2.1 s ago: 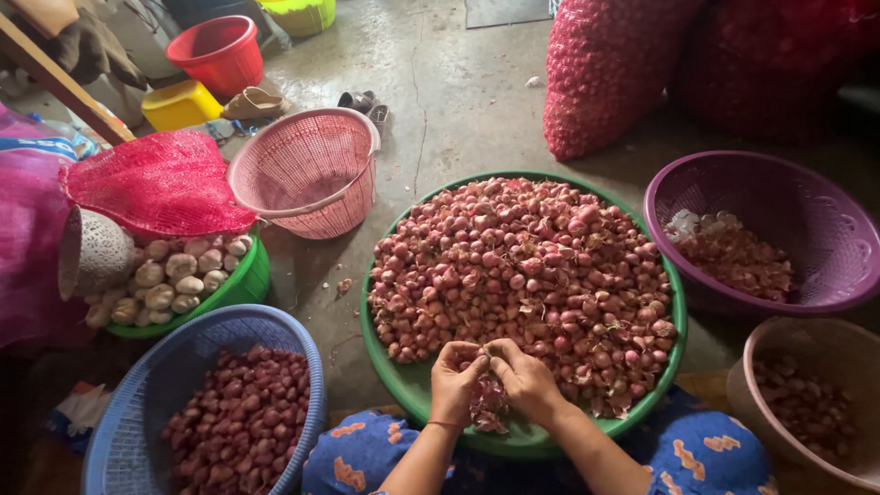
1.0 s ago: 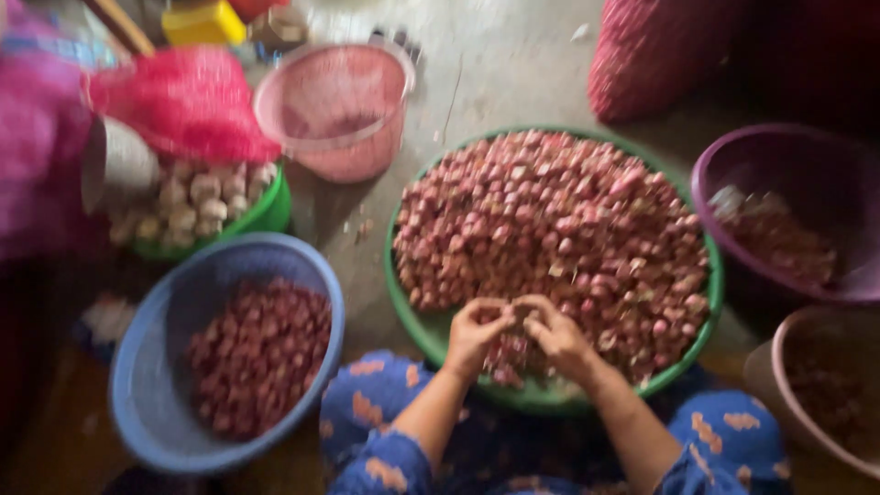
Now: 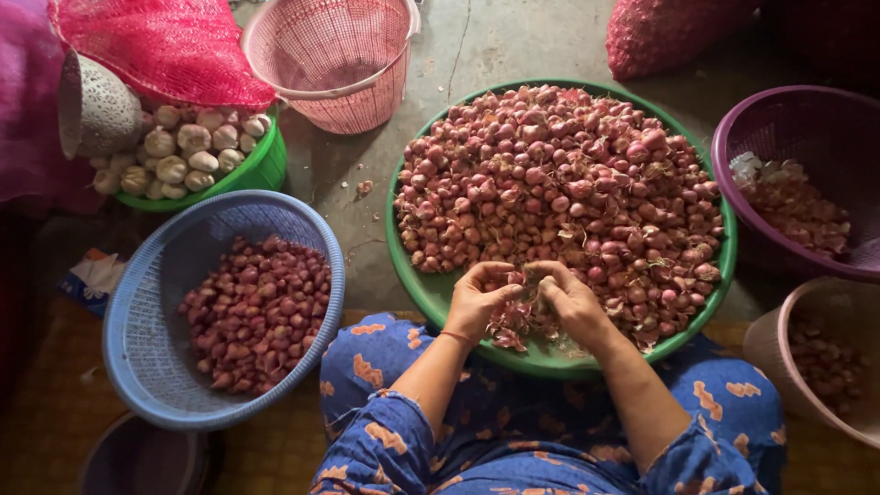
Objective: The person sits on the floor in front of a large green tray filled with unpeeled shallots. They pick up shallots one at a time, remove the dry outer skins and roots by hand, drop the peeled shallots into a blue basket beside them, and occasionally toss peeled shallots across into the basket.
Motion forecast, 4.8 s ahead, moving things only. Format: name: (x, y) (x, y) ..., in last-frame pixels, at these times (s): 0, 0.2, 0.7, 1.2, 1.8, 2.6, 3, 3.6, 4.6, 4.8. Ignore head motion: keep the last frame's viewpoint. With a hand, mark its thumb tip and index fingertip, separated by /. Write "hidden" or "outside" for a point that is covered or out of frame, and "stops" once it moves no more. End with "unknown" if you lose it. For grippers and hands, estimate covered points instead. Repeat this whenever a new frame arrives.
small knife with teal handle: (542, 286) (539, 287) (541, 288) (540, 287) (540, 288) (544, 290) (551, 284) (580, 275) (552, 278) (551, 276)
left hand: (514, 287)/(509, 270) (515, 287)/(512, 272) (514, 287)/(508, 267) (513, 285)/(515, 269) (511, 285)/(511, 277) (519, 288)/(518, 282) (512, 285)/(508, 276) (512, 276)/(501, 289) (523, 274)/(523, 273) (521, 276)/(520, 279)
right hand: (543, 284)/(529, 271) (538, 287)/(524, 277) (541, 285)/(524, 277) (540, 293)/(526, 275) (534, 291)/(521, 281) (526, 296)/(526, 279) (536, 285)/(537, 261) (586, 279)/(573, 265) (530, 281)/(526, 276) (536, 283)/(534, 262)

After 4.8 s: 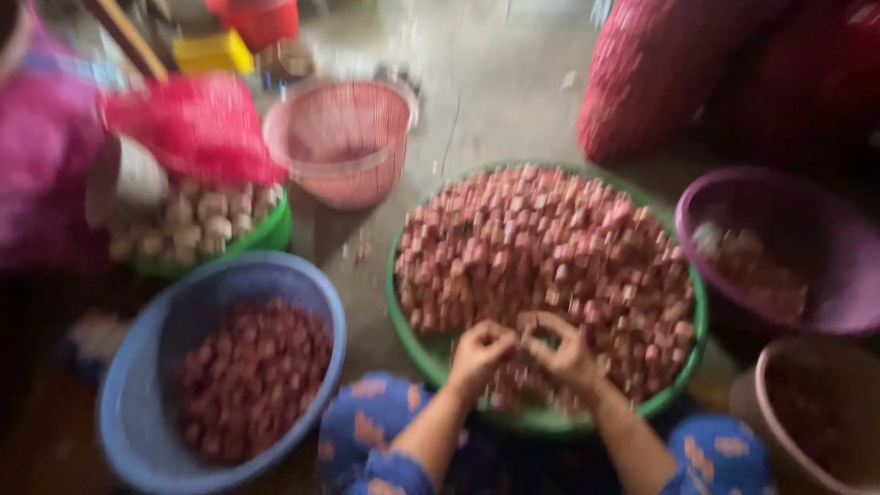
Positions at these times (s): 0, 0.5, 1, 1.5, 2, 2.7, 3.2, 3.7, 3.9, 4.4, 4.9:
small knife with teal handle: (542, 338) (541, 338) (528, 345) (529, 346) (560, 335) (568, 335) (548, 353) (564, 335) (546, 350) (534, 355) (570, 342)
small pink shallot: hidden hidden hidden hidden hidden hidden hidden (529, 345) (526, 342) (522, 348) (475, 333)
left hand: (513, 339)/(512, 342) (515, 343)/(517, 338) (513, 341)/(511, 338) (520, 352)/(515, 347) (514, 342)/(521, 336) (458, 316)/(465, 318) (481, 326)/(474, 319) (521, 345)/(527, 342) (520, 341)/(521, 338) (522, 347)/(518, 346) (476, 325)/(479, 319)
right hand: (528, 345)/(525, 325) (520, 337)/(519, 337) (529, 353)/(523, 335) (528, 347)/(521, 339) (541, 338)/(543, 313) (551, 343)/(544, 330) (544, 369)/(541, 345) (542, 343)/(542, 320) (546, 348)/(535, 326) (536, 358)/(528, 348) (549, 343)/(554, 327)

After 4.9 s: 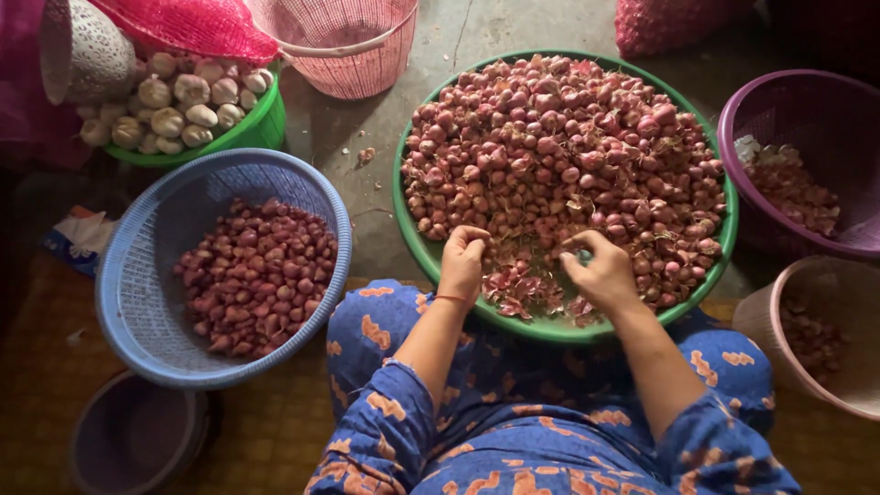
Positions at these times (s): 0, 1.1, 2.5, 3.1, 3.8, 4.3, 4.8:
small knife with teal handle: (582, 254) (538, 257) (565, 250) (533, 260) (543, 257) (551, 256) (537, 256)
small pink shallot: hidden (526, 244) (535, 261) (524, 255) (528, 248) (528, 248) (516, 253)
left hand: (484, 235)/(487, 228) (519, 250)/(519, 247) (534, 266)/(536, 263) (523, 259)/(521, 255) (518, 254)/(522, 247) (517, 254)/(519, 242) (518, 261)/(512, 239)
right hand: (559, 255)/(566, 239) (540, 258)/(532, 241) (541, 249)/(540, 253) (535, 261)/(525, 253) (544, 256)/(530, 247) (553, 251)/(540, 244) (538, 260)/(525, 249)

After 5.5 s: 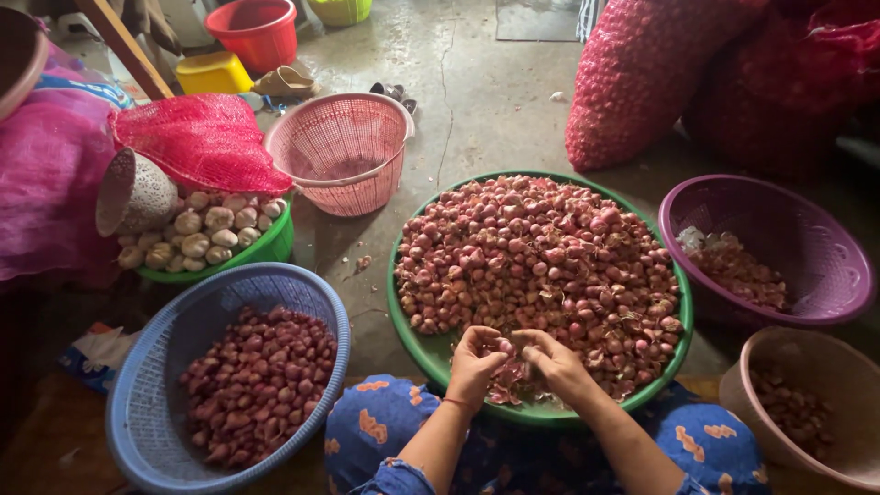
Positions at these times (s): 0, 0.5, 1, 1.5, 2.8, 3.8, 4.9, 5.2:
small knife with teal handle: (524, 348) (546, 343) (573, 332) (539, 343) (490, 332) (499, 332) (518, 328) (515, 361)
small pink shallot: hidden hidden hidden (520, 343) (447, 320) hidden hidden hidden
small pink shallot: hidden hidden hidden hidden hidden (492, 328) (454, 321) (448, 324)
left hand: (505, 353)/(497, 334) (513, 345)/(516, 341) (363, 326)/(337, 312) (519, 343)/(517, 333) (443, 319)/(449, 307) (490, 330)/(485, 328) (455, 310)/(458, 319) (445, 316)/(448, 319)
right hand: (526, 351)/(515, 340) (524, 349)/(527, 313) (561, 333)/(559, 317) (523, 351)/(517, 339) (485, 336)/(480, 324) (503, 336)/(498, 318) (508, 331)/(505, 317) (509, 375)/(501, 352)

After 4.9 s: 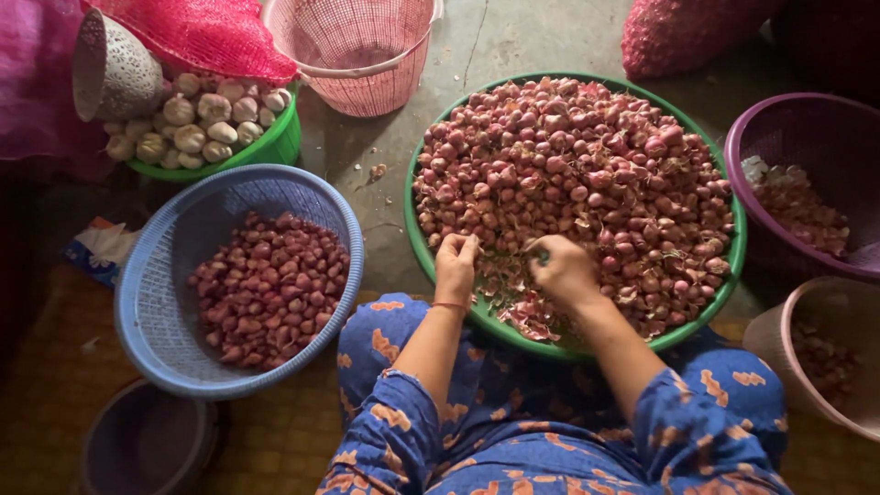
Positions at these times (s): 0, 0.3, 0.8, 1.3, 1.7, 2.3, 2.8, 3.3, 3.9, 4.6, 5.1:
small knife with teal handle: (540, 254) (532, 287) (522, 255) (548, 253) (555, 256) (541, 266) (541, 266) (548, 268) (547, 214) (542, 229) (527, 249)
small pink shallot: hidden hidden hidden (518, 250) (532, 257) (528, 259) (534, 267) (539, 271) hidden hidden hidden
left hand: (475, 230)/(476, 240) (463, 236)/(466, 239) (490, 246)/(491, 238) (509, 250)/(512, 251) (526, 266)/(526, 262) (527, 262)/(525, 259) (533, 275)/(532, 266) (541, 271)/(533, 270) (405, 232)/(379, 211) (515, 247)/(513, 240) (521, 253)/(516, 246)
right hand: (529, 256)/(528, 242) (525, 300)/(518, 277) (504, 253)/(518, 247) (527, 256)/(526, 239) (534, 252)/(534, 255) (539, 271)/(535, 251) (539, 264)/(536, 259) (552, 264)/(545, 265) (531, 212)/(537, 192) (520, 230)/(519, 229) (534, 250)/(528, 235)

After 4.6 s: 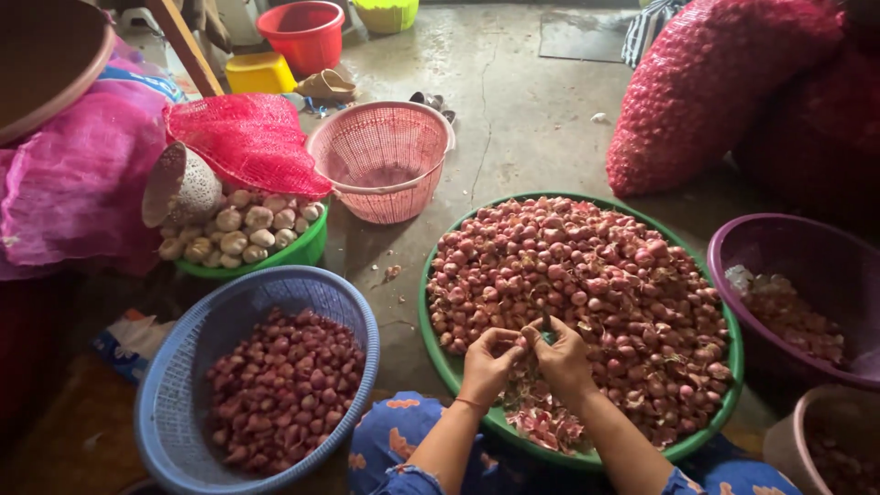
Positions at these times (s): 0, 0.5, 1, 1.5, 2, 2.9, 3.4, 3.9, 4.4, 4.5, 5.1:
small knife with teal handle: (547, 330) (534, 349) (535, 356) (544, 364) (544, 368) (549, 363) (546, 369) (555, 367) (548, 369) (550, 367) (559, 375)
small pink shallot: (525, 338) (526, 349) (529, 355) (532, 359) (536, 362) (528, 353) (528, 355) (527, 353) (529, 361) (530, 360) (536, 370)
left hand: (522, 347)/(520, 339) (528, 353)/(523, 346) (534, 358)/(531, 352) (531, 366)/(528, 347) (533, 370)/(534, 350) (521, 357)/(514, 342) (526, 361)/(520, 352) (519, 360)/(516, 341) (519, 360)/(518, 342) (519, 359)/(521, 341) (540, 377)/(537, 361)
right hand: (527, 330)/(525, 329) (541, 350)/(534, 335) (540, 358)/(541, 352) (546, 369)/(539, 353) (549, 374)/(540, 355) (551, 365)/(540, 350) (544, 371)/(533, 354) (555, 359)/(542, 346) (549, 364)/(538, 357) (553, 362)/(542, 355) (545, 371)/(542, 369)

